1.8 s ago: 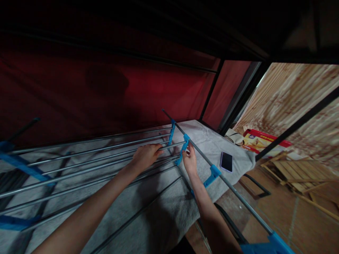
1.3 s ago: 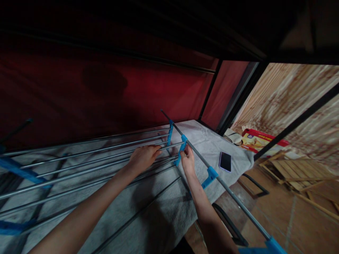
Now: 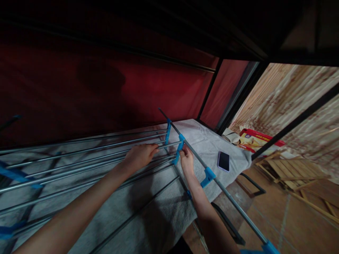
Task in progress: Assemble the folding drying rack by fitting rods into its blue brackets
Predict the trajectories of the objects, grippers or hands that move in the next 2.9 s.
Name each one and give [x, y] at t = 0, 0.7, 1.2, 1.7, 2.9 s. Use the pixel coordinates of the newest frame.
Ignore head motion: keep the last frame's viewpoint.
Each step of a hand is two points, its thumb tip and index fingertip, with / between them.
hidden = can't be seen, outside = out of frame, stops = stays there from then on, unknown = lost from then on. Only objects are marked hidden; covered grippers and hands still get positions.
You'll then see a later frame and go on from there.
metal drying rack with blue brackets: [129, 167] [114, 181] [102, 183] [94, 190] hidden
metal rod: [118, 159] [102, 169] [97, 172] [92, 173] [96, 169]
left hand: [158, 150]/[157, 149] [158, 156]/[157, 154] [130, 168]/[135, 152] outside unknown
right hand: [181, 151]/[178, 146] [179, 154]/[180, 145] [171, 169]/[172, 159] [81, 188]/[66, 177] [70, 182]/[70, 177]

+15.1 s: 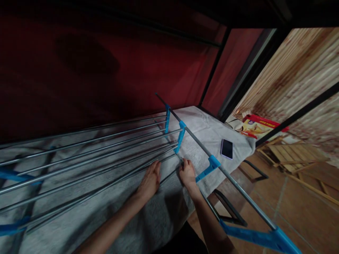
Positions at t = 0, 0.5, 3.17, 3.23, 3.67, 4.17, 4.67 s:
metal drying rack with blue brackets: [119, 166] [121, 165] hidden hidden [140, 159] [134, 164] [122, 170]
left hand: [158, 173]/[160, 164] [174, 170]/[177, 168] unknown
right hand: [182, 168]/[182, 159] [182, 161]/[180, 159] unknown

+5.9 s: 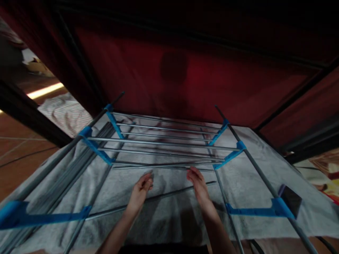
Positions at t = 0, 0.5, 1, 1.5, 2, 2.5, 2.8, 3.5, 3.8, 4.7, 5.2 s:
metal rod: [162, 166] [161, 166] [164, 161] [164, 161] [163, 161] [159, 159] [164, 161] [164, 156] stops
left hand: [152, 180]/[152, 175] [132, 170]/[130, 170] unknown
right hand: [190, 174]/[191, 169] [187, 166]/[187, 166] stops

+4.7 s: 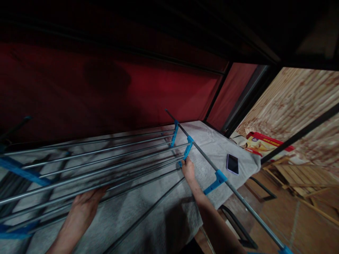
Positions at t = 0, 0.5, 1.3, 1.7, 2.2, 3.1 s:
left hand: [96, 197]/[108, 188] [94, 198]/[107, 189] [96, 197]/[107, 190] [97, 196]/[107, 189] [96, 196]/[106, 190] [88, 205]/[106, 190]

